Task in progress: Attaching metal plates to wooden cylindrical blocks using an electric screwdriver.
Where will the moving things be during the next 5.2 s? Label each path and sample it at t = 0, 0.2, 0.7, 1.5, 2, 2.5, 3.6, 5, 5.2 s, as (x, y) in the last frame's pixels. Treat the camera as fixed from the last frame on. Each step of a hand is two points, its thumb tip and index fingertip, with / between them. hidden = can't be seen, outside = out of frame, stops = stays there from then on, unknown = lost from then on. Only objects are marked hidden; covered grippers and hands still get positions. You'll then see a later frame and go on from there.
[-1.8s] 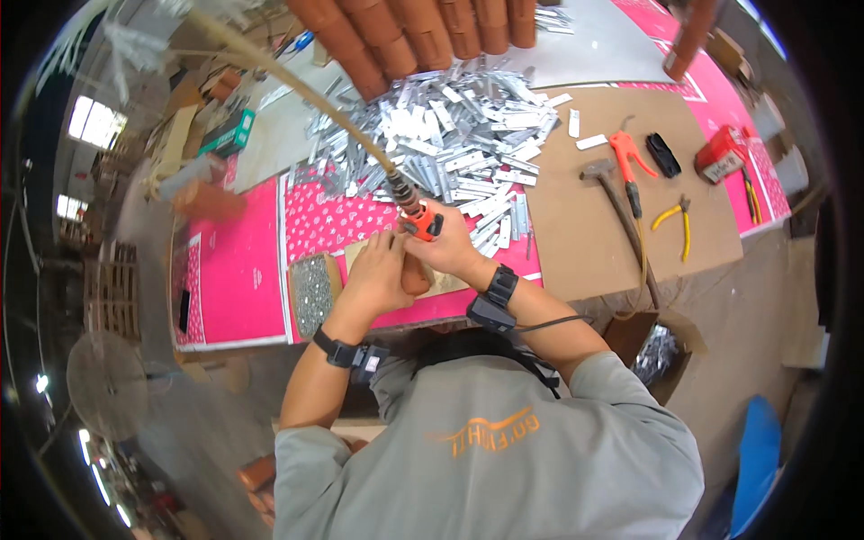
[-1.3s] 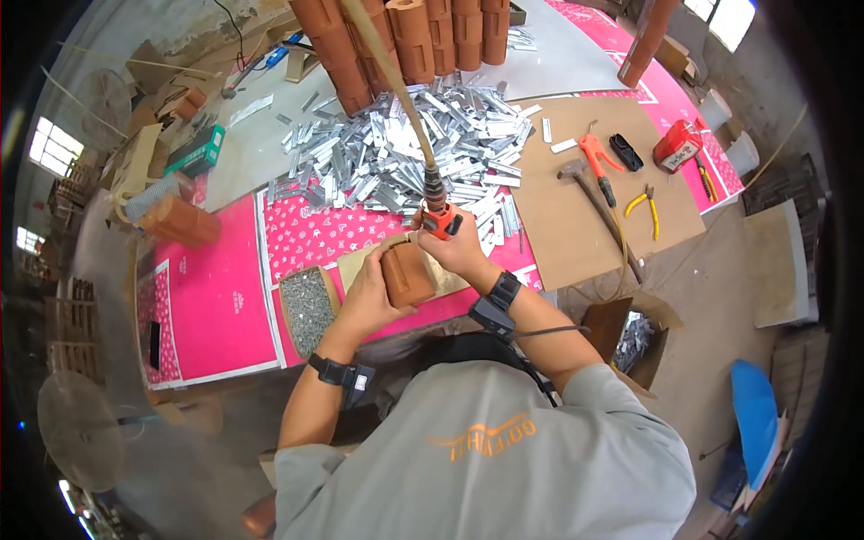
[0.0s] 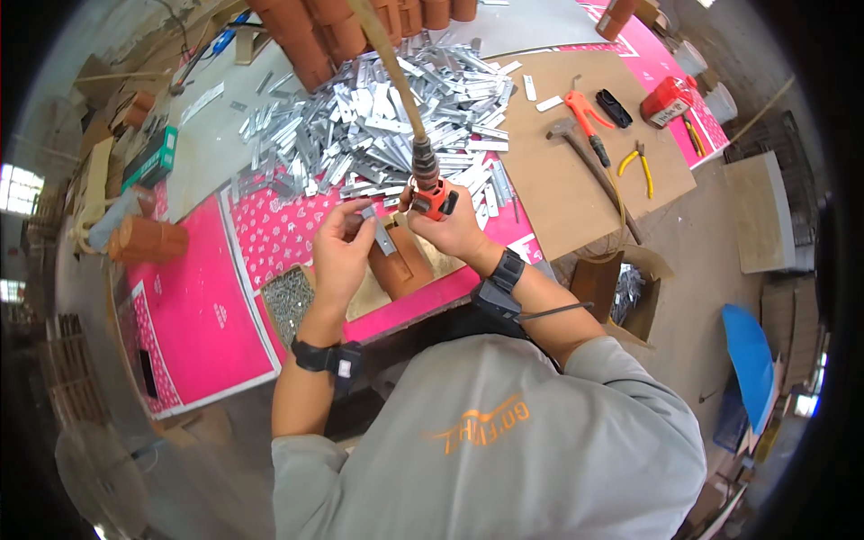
orange power screwdriver: (431, 196) (428, 200) (426, 201) (430, 200) (431, 195) (429, 195) (422, 204) (410, 199) (421, 187)
silver metal plate: (379, 232) (382, 235) (394, 256) stops
left hand: (373, 222)/(368, 203) (379, 225)/(370, 206) (391, 252)/(380, 233) (414, 293)/(374, 230) (310, 308)/(301, 302) (295, 305)/(292, 297) (410, 287)/(404, 280) (318, 300)/(301, 286) (311, 312)/(303, 305)
right hand: (408, 219)/(404, 198) (408, 222)/(403, 200) (409, 223)/(405, 204) (409, 225)/(401, 204) (412, 220)/(403, 203) (408, 220)/(402, 197) (388, 247)/(373, 223) (384, 237)/(368, 214) (391, 223)/(376, 206)

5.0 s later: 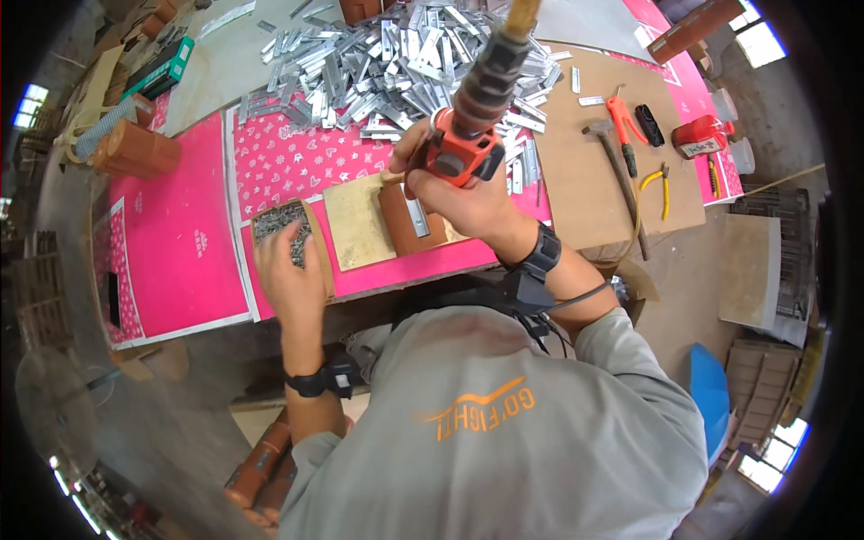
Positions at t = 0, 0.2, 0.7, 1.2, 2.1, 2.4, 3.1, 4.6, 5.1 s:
orange power screwdriver: (456, 148) (475, 138) (495, 141) (489, 122) (452, 134) (444, 115) (444, 139) (463, 177) (464, 175)
small silver screw: hidden hidden hidden hidden (403, 215) (409, 193) hidden hidden hidden
left hand: (313, 241)/(297, 223) (301, 253)/(293, 244) (284, 246)/(280, 245) (357, 232)/(358, 218) (401, 224)/(397, 215) (407, 201)/(403, 189) (438, 252)/(391, 174) (390, 213)/(371, 167) (397, 148)/(404, 134)
right hand: (416, 182)/(406, 153) (431, 168)/(420, 145) (448, 172)/(441, 143) (437, 152)/(419, 122) (401, 169)/(387, 138) (402, 149)/(391, 125) (397, 168)/(393, 144) (431, 189)/(437, 173) (437, 191)/(439, 169)

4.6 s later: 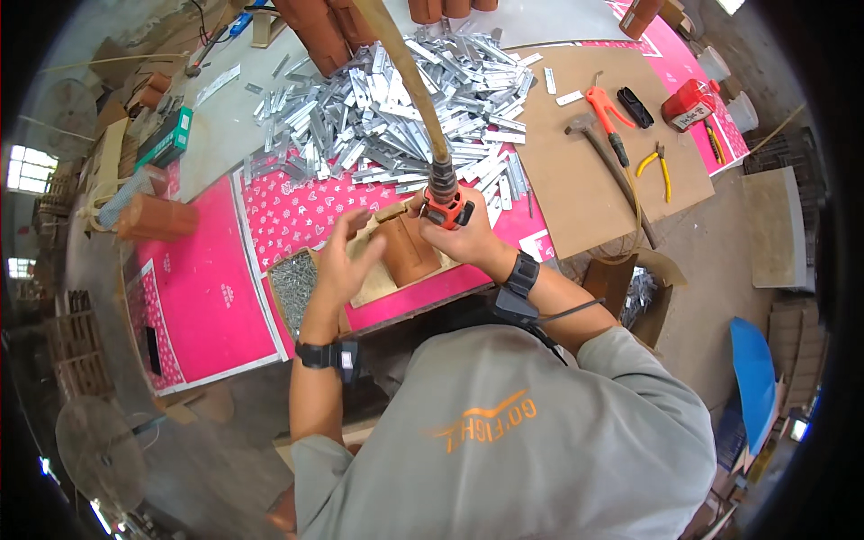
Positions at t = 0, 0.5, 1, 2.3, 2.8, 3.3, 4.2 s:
silver metal plate: hidden hidden (353, 182) (411, 244) (405, 244) stops
left hand: (389, 250)/(366, 210) (389, 187)/(392, 172) (353, 200)/(350, 185) (399, 235)/(397, 213) (403, 243)/(392, 214) (313, 286)/(301, 274) (305, 290)/(301, 288)

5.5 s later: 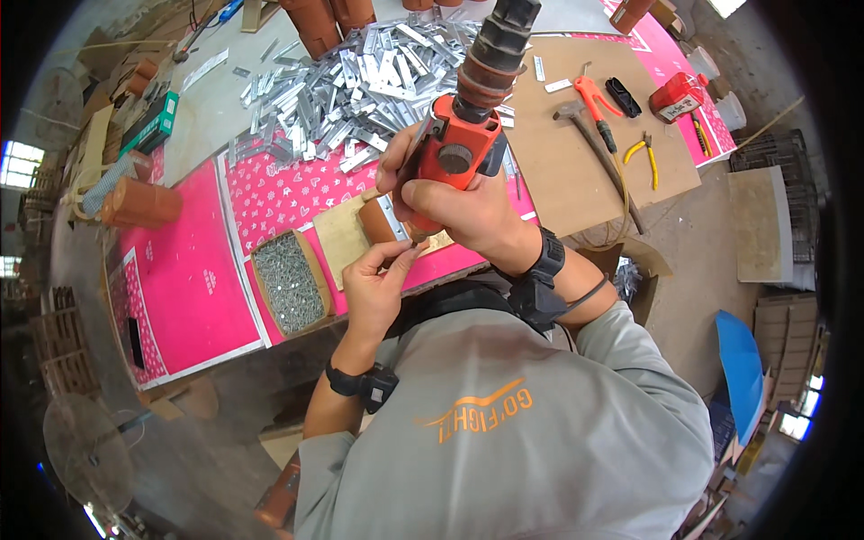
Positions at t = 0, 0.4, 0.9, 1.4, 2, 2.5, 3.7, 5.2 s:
orange power screwdriver: (455, 148) (459, 159) (461, 160) (436, 165) (424, 171) (422, 182) (455, 148) (436, 135)
left hand: (413, 253)/(412, 246) (414, 259)/(409, 255) (418, 256)/(411, 250) (408, 240)/(401, 234) (418, 249)/(392, 219) (427, 251)/(373, 201) (281, 267)/(275, 268) (404, 236)/(399, 232)
right hand: (408, 192)/(391, 162) (414, 199)/(399, 170) (416, 202)/(399, 175) (394, 201)/(383, 176) (392, 201)/(380, 177) (385, 208)/(380, 196) (420, 181)/(409, 157) (392, 175)/(379, 146)

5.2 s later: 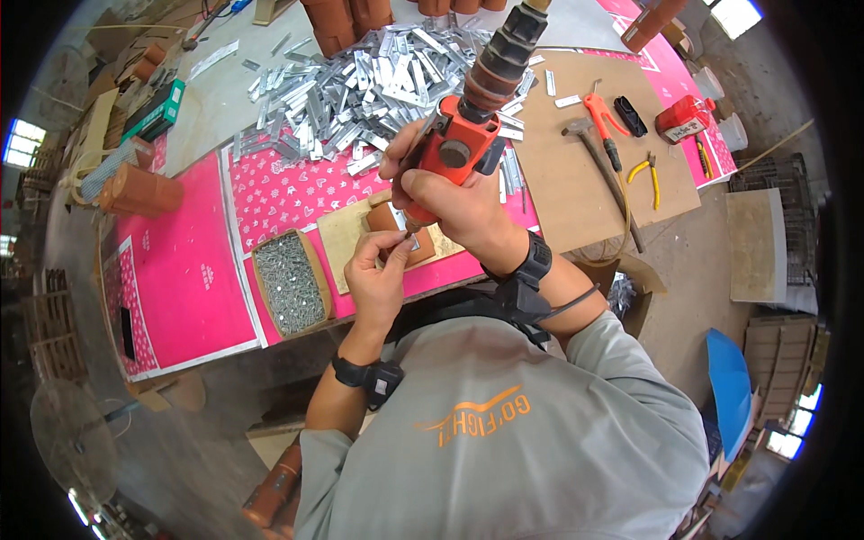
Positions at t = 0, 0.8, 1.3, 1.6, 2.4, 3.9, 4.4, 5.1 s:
orange power screwdriver: (455, 146) (433, 136) (431, 148) (435, 148) stops
brown wooden cylinder block: (400, 232) (400, 232) (399, 226) (401, 226) (399, 223) (342, 456) outside outside
silver metal plate: (406, 229) (406, 229) (406, 229) (406, 229) (400, 223) (317, 446) hidden hidden
small silver screw: (408, 236) (399, 212) hidden hidden hidden hidden hidden hidden
left hand: (410, 242)/(405, 238) (400, 220)/(394, 212) (409, 235)/(377, 202) (417, 244)/(373, 203) (427, 245)/(369, 195) (334, 441)/(313, 409) (378, 523)/outside (378, 528)/outside
right hand: (408, 183)/(397, 153) (394, 163)/(385, 144) (392, 172)/(381, 152) (396, 173)/(390, 152) (404, 174)/(395, 149) (422, 174)/(414, 160) (418, 168)/(409, 153) (418, 168)/(411, 152)

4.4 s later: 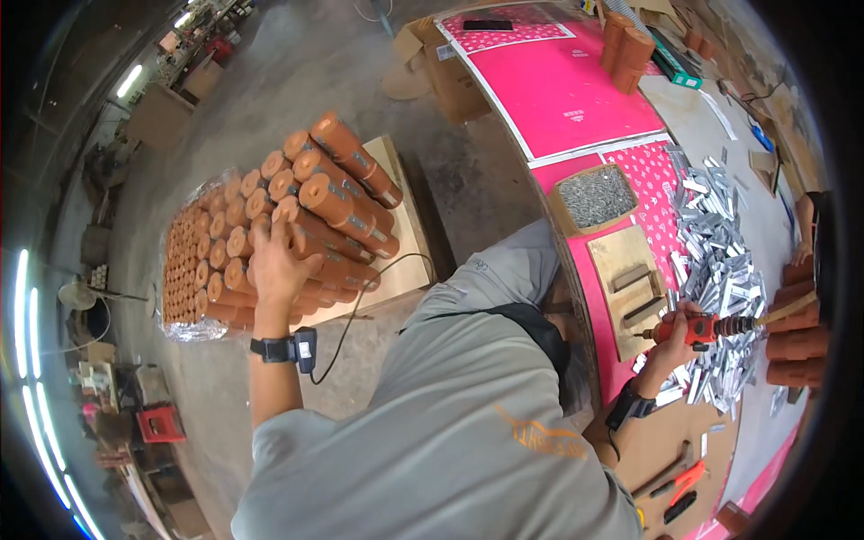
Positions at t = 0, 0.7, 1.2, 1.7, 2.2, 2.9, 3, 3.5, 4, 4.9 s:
orange power screwdriver: (695, 328) (697, 330) (686, 331) (677, 355) (673, 366) (665, 384) (665, 382) (670, 367) (679, 349) (689, 331)
stack of brown wooden cylinders: (629, 57) (629, 57) (629, 57) (629, 57) (629, 57) (622, 73) (625, 77) (634, 100) (635, 104) (677, 118)
brown wooden cylinder block: (616, 31) (616, 31) (616, 31) (616, 31) (616, 31) (616, 41) (620, 44) (628, 63) (623, 68) (666, 265)
left hand: (318, 259)/(286, 214) (295, 258)/(269, 216) (519, 250)/(519, 242) (521, 261)/(525, 243) (599, 65)/(584, 42) (594, 33)/(613, 42) (598, 35)/(617, 45) (605, 54)/(620, 61) (598, 55)/(611, 58) (616, 265)/(647, 246)
right hand: (679, 313)/(689, 305) (681, 314)/(692, 306) (667, 316)/(673, 311) (661, 335)/(672, 331) (664, 347)/(673, 346) (649, 364)/(666, 362) (650, 362)/(667, 360) (654, 345)/(665, 344) (663, 328)/(669, 325) (675, 312)/(684, 312)

